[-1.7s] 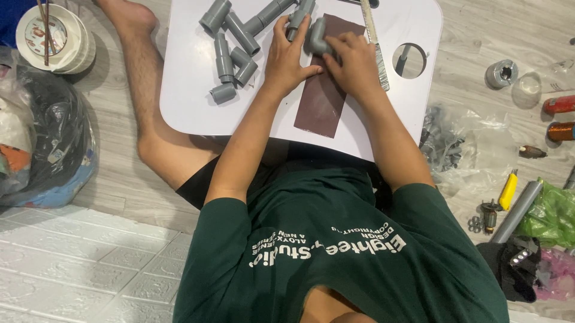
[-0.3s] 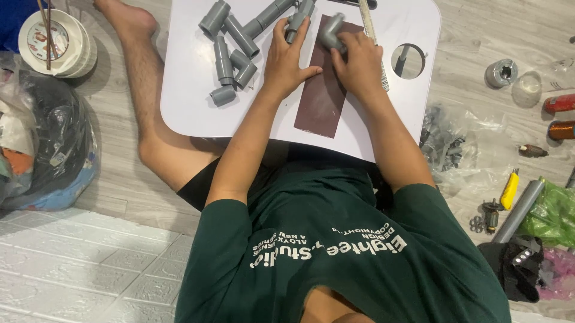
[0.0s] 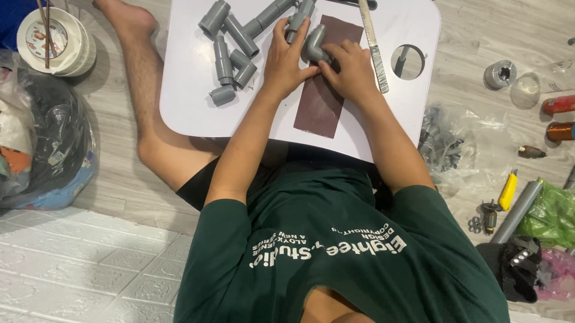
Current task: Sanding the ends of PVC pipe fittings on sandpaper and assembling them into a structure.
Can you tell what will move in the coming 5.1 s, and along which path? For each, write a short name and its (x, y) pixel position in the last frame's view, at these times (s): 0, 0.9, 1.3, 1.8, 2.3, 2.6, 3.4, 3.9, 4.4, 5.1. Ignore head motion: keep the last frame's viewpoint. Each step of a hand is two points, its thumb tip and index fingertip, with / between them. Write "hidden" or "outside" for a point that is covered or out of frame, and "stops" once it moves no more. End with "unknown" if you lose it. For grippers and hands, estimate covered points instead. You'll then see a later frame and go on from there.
gray PVC elbow fitting: (314, 48) (317, 43) (317, 47) (330, 40) (336, 43) (329, 38) (326, 38) (335, 40) (330, 47) (336, 39)
right hand: (323, 62)/(326, 47) (327, 57)/(327, 43) (324, 62)/(328, 50) (335, 54)/(339, 42) (339, 58)/(345, 46) (334, 52)/(339, 41) (333, 52)/(335, 38) (337, 55)/(343, 41) (334, 63)/(338, 50) (338, 53)/(345, 40)

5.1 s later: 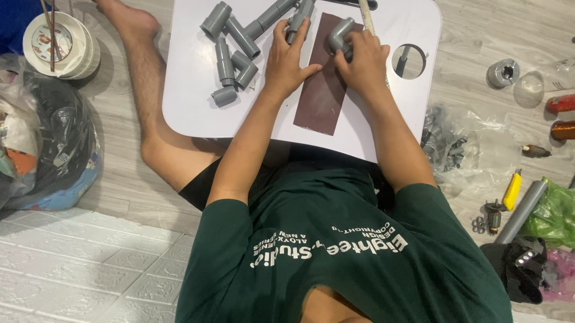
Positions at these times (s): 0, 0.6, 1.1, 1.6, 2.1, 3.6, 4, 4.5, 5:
gray PVC elbow fitting: (337, 38) (320, 46) (323, 41) (334, 38) (335, 43) (335, 41) (333, 40) (332, 45) (328, 48)
right hand: (339, 52)/(347, 39) (324, 61)/(330, 48) (330, 55)/(332, 41) (336, 51)/(344, 40) (337, 57)/(344, 48) (337, 54)/(346, 42) (334, 54)/(343, 40) (332, 59)/(342, 52) (334, 63)/(337, 50)

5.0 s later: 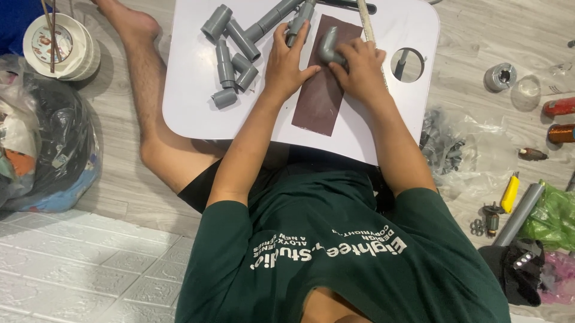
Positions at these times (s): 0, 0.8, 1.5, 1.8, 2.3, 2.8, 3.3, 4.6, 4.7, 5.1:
gray PVC elbow fitting: (328, 49) (326, 56) (335, 51) (337, 44) (331, 49) (321, 44) (331, 35) (335, 32) stops
right hand: (333, 64)/(337, 51) (330, 71)/(334, 55) (336, 65)/(346, 55) (338, 56)/(346, 46) (335, 64)/(338, 49) (331, 58)/(329, 40) (342, 50)/(339, 34) (343, 47)/(345, 30) (344, 51)/(346, 34) (345, 51)/(345, 35)

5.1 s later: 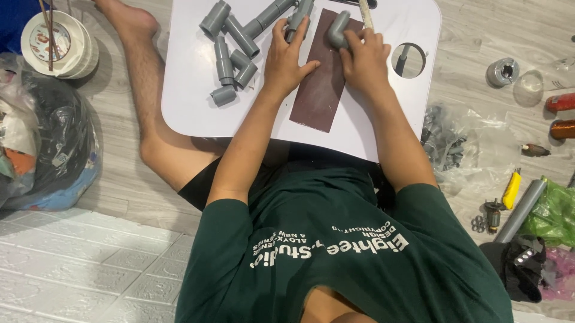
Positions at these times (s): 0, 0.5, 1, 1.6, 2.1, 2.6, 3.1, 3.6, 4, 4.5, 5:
gray PVC elbow fitting: (336, 33) (329, 39) (316, 46) (341, 34) (335, 45) (322, 48) (325, 38) (341, 33) (324, 41) stops
right hand: (345, 50)/(344, 33) (336, 58)/(337, 41) (326, 62)/(326, 44) (347, 50)/(350, 37) (335, 61)/(343, 51) (328, 64)/(332, 50) (333, 54)/(336, 38) (344, 49)/(349, 39) (332, 58)/(334, 43) (331, 58)/(334, 43) (330, 58)/(331, 39)

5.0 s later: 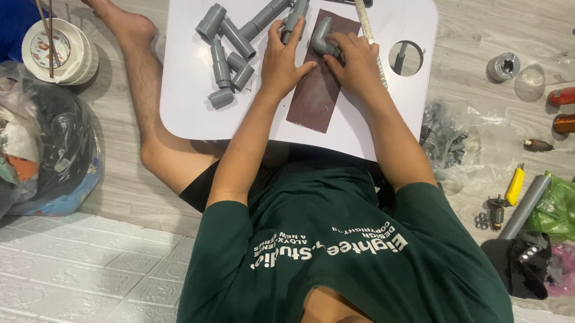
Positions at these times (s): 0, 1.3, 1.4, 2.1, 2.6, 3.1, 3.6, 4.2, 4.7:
gray PVC elbow fitting: (320, 39) (316, 44) (328, 36) (314, 48) (316, 42) (320, 39) (334, 35) (329, 43) (321, 49)
right hand: (327, 57)/(328, 38) (322, 58)/(325, 44) (332, 51)/(336, 37) (322, 62)/(324, 47) (323, 54)/(326, 41) (328, 52)/(331, 37) (338, 51)/(344, 36) (332, 58)/(337, 44) (322, 63)/(330, 48)

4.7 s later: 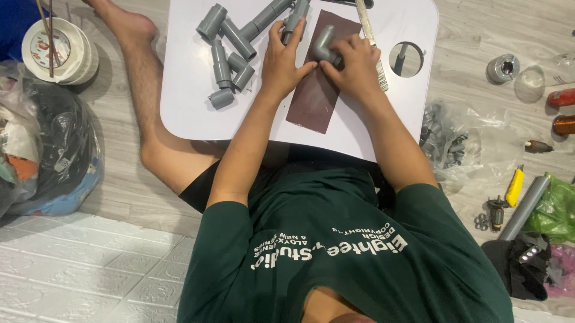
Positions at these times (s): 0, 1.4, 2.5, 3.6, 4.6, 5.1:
gray PVC elbow fitting: (322, 48) (333, 38) (321, 46) (320, 47) (338, 46) (334, 52)
right hand: (323, 63)/(331, 48) (335, 53)/(343, 40) (326, 61)/(332, 48) (325, 61)/(331, 46) (339, 61)/(347, 48) (334, 66)/(343, 54)

